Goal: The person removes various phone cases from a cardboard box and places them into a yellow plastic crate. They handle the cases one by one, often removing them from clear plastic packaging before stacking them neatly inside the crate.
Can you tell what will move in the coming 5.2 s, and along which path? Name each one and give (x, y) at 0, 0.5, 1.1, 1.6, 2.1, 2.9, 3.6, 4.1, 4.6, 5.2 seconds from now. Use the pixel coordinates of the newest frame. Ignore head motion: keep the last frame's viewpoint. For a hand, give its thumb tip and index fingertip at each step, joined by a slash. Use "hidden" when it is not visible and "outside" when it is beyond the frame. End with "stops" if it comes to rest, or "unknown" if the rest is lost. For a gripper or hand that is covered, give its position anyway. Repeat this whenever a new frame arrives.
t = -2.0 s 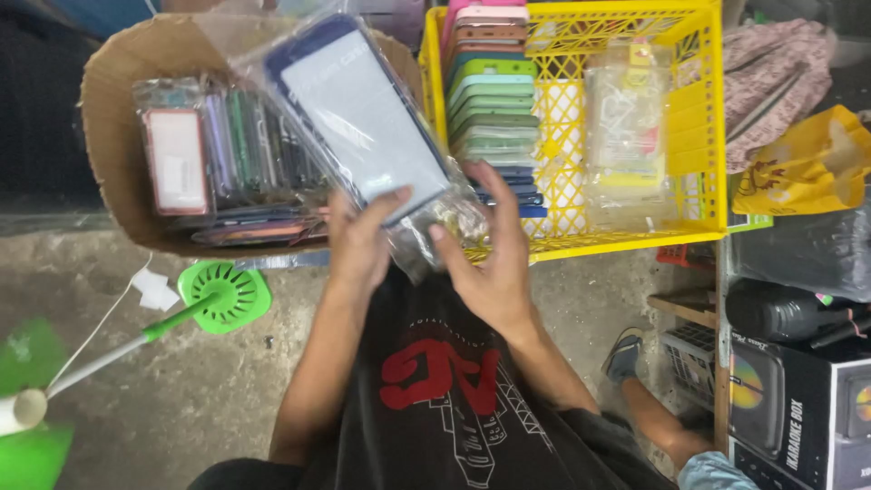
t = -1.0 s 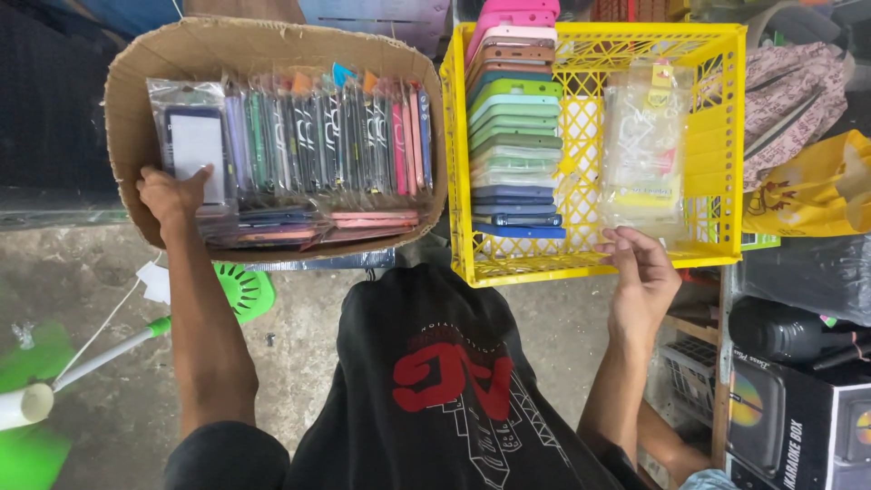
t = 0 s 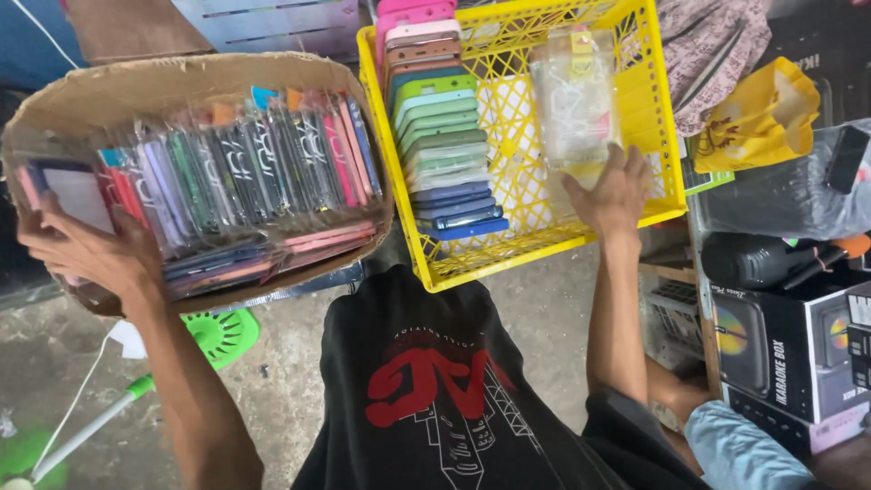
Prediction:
clear sleeve with yellow labels: (577, 116) (581, 108) (405, 135) (289, 190) (298, 211) (294, 211) (266, 198) (259, 192) (189, 193) (139, 189)
bright blue phone case: (467, 230) (467, 230) (467, 230) (467, 230) (467, 230) (467, 230) (455, 224) (454, 235) (502, 234) (451, 228)
left hand: (117, 234)/(57, 204) (222, 210)/(188, 193) (392, 263)/(369, 167) (293, 229)/(333, 151) (264, 219)/(298, 159) (257, 221)/(285, 158) (253, 206)/(274, 148) (255, 207)/(265, 148) (232, 239)/(194, 132) (252, 254)/(257, 135)
right hand: (564, 182)/(616, 142) (590, 159)/(593, 154) (428, 312)/(407, 287) (404, 298)/(397, 282) (427, 267)/(429, 271) (394, 291)/(381, 258) (469, 240)/(466, 225) (475, 258)/(468, 233) (574, 226)/(583, 202) (520, 226)/(518, 197)

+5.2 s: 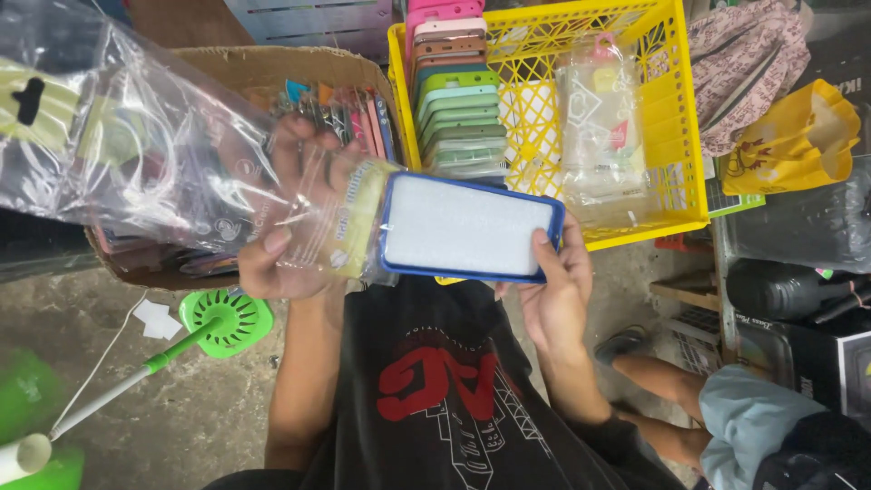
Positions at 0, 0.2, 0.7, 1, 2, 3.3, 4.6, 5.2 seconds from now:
clear sleeve with yellow labels: (184, 163) (192, 154) (233, 164) (286, 182) (235, 138) (130, 184) stops
bright blue phone case: (471, 229) (432, 225) (326, 206) (354, 224) (238, 160) (130, 190) stops
clear sleeve with pink hang tag: (602, 125) (602, 125) (602, 125) (602, 125) (602, 125) (605, 120) (627, 95) (305, 163)
left hand: (279, 236)/(294, 123) (307, 239)/(236, 116) (274, 220)/(335, 143) (359, 249)/(395, 168) (281, 198)/(261, 167) (280, 209)/(249, 190) (391, 218)/(389, 199) (358, 222)/(398, 155)
right hand: (540, 232)/(541, 203) (507, 238)/(505, 213) (431, 280)/(447, 204) (434, 261)/(453, 197) (462, 278)/(467, 234) (581, 195)/(595, 178) (628, 193)/(642, 212) (432, 281)/(433, 279)

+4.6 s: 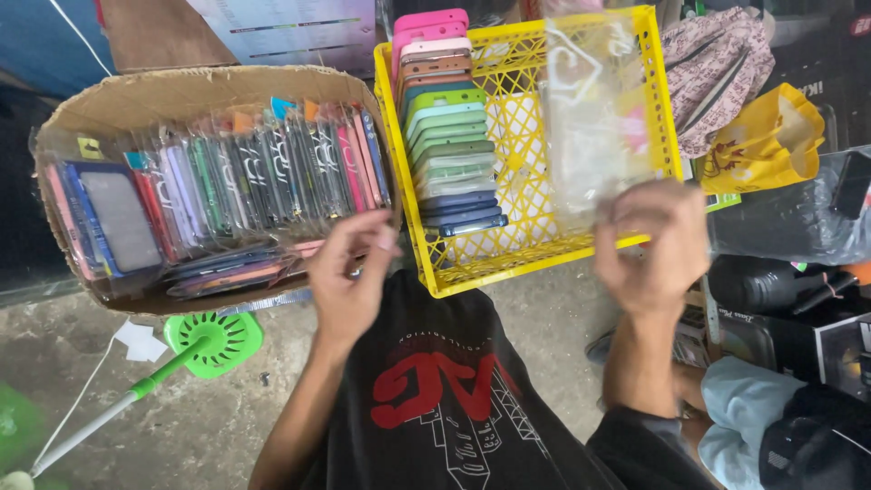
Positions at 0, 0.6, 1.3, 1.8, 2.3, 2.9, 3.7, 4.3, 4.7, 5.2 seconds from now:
clear sleeve with pink hang tag: (596, 109) (286, 189) (219, 172) (236, 172) (245, 174) (195, 177) (157, 236) (197, 195) (262, 195) (133, 188)
dark blue phone case with handwritten label: (470, 225) (470, 225) (456, 227) (458, 245) (513, 242) (461, 248) (436, 242) (325, 237) (294, 212) (159, 197)
left hand: (378, 235)/(374, 216) (344, 242)/(381, 173) (296, 218)/(330, 176) (300, 211)/(331, 174) (309, 211)/(341, 176) (291, 230)/(316, 154) (320, 274)/(266, 166) (362, 282)/(370, 172) (348, 273)/(391, 182) (225, 229)/(182, 203)
right hand: (605, 201)/(619, 218) (421, 295)/(422, 293) (460, 257)/(462, 238) (485, 267)/(475, 248) (545, 244)/(551, 225) (518, 236)/(522, 194) (498, 248)/(512, 208) (438, 296)/(452, 208) (401, 285)/(425, 213) (451, 275)/(451, 238)

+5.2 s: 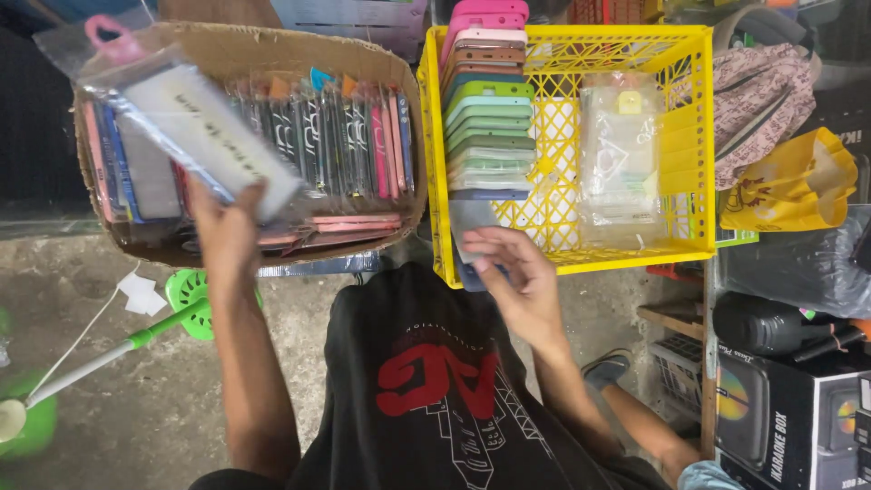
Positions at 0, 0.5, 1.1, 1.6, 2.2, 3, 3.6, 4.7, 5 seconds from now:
clear sleeve with pink hang tag: (184, 122) (159, 138) (165, 152) stops
dark blue phone case with handwritten label: (207, 136) (161, 150) (167, 161) stops
clear sleeve with cream hang tag: (621, 157) (621, 157) (631, 148) (551, 136) (334, 166) (358, 168) (352, 159) (343, 161) (344, 160)
gray-blue phone case: (476, 276) (476, 276) (476, 276) (476, 276) hidden hidden hidden (493, 250) (490, 240)
left hand: (257, 184)/(218, 152) (176, 191)/(115, 157) (258, 184)/(220, 160) (488, 266)/(443, 162) (345, 195)/(368, 123) (363, 203)/(373, 128) (365, 187)/(376, 134) (355, 184)/(365, 137) (356, 185)/(366, 137)
right hand: (477, 263)/(483, 226) (604, 201)/(611, 194) (634, 193)/(634, 194) (528, 228)/(521, 213) (433, 267)/(441, 265) (431, 282)/(451, 271) (435, 304)/(436, 257) (507, 268)/(500, 233) (511, 256)/(512, 237)

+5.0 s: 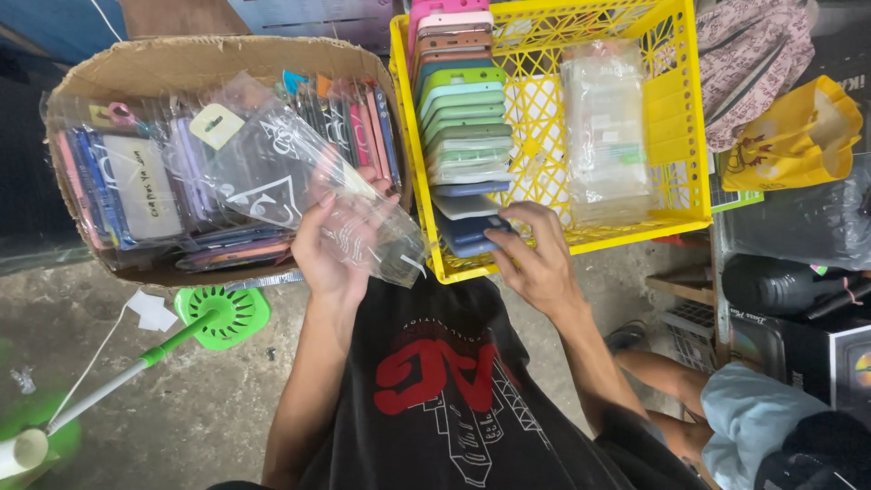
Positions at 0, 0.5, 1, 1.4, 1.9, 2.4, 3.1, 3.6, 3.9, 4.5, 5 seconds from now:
clear sleeve with cream hang tag: (302, 181) (300, 179) (222, 183) (166, 228) (171, 237) (228, 179) (234, 168) (146, 175) (157, 181) (162, 190) (162, 190)
gray-blue phone case: (472, 240) (504, 289) (502, 241) (494, 213) (444, 229) (316, 211) (243, 178) (150, 182) (160, 187) (165, 197) (165, 197)
left hand: (325, 201)/(332, 148) (325, 199)/(330, 147) (313, 232)/(253, 124) (343, 268)/(229, 141) (371, 275)/(250, 154) (348, 256)/(315, 140) (268, 218)/(262, 191) (152, 202)/(133, 197) (198, 210)/(155, 188) (466, 283)/(469, 262) (473, 285)/(472, 268)
right hand: (496, 253)/(494, 234) (533, 309)/(535, 298) (568, 231)/(571, 196) (550, 228)/(555, 199) (508, 239)/(512, 211) (410, 299)/(426, 218) (440, 272)/(446, 229) (540, 223)/(540, 213) (601, 197)/(617, 183) (514, 259)/(503, 235) (524, 265)/(521, 249)

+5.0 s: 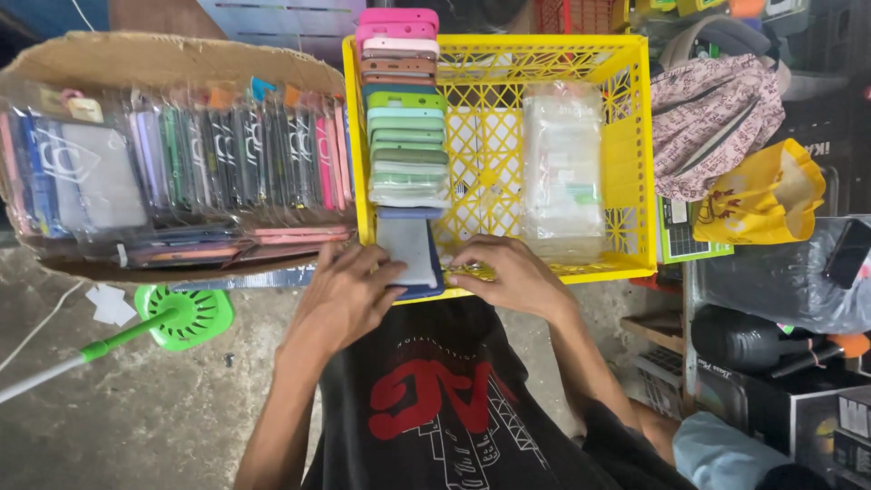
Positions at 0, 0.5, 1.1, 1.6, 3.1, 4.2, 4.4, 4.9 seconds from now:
navy phone case: (422, 269) (417, 263) (460, 253) (458, 255) (637, 224) (565, 230) (504, 223) (363, 267)
lavender phone case with white insert: (410, 214) (416, 215) (429, 213) (428, 220) (431, 212) stops
clear sleeve printed 'elegant': (562, 167) (562, 167) (562, 167) (562, 167) (581, 160) (464, 73) (381, 71) (279, 115)
left hand: (400, 295)/(401, 278) (403, 226)/(392, 216) (412, 221)/(392, 207) (412, 226)/(391, 210) (579, 192)/(543, 187) (484, 181)/(505, 109) (437, 191)/(466, 76) (321, 196)/(328, 87)
right hand: (454, 279)/(455, 263) (435, 310)/(430, 282) (486, 244)/(482, 236) (473, 243)/(469, 236) (654, 227)/(655, 206) (580, 232)/(573, 192) (508, 230)/(506, 192) (374, 288)/(371, 263)

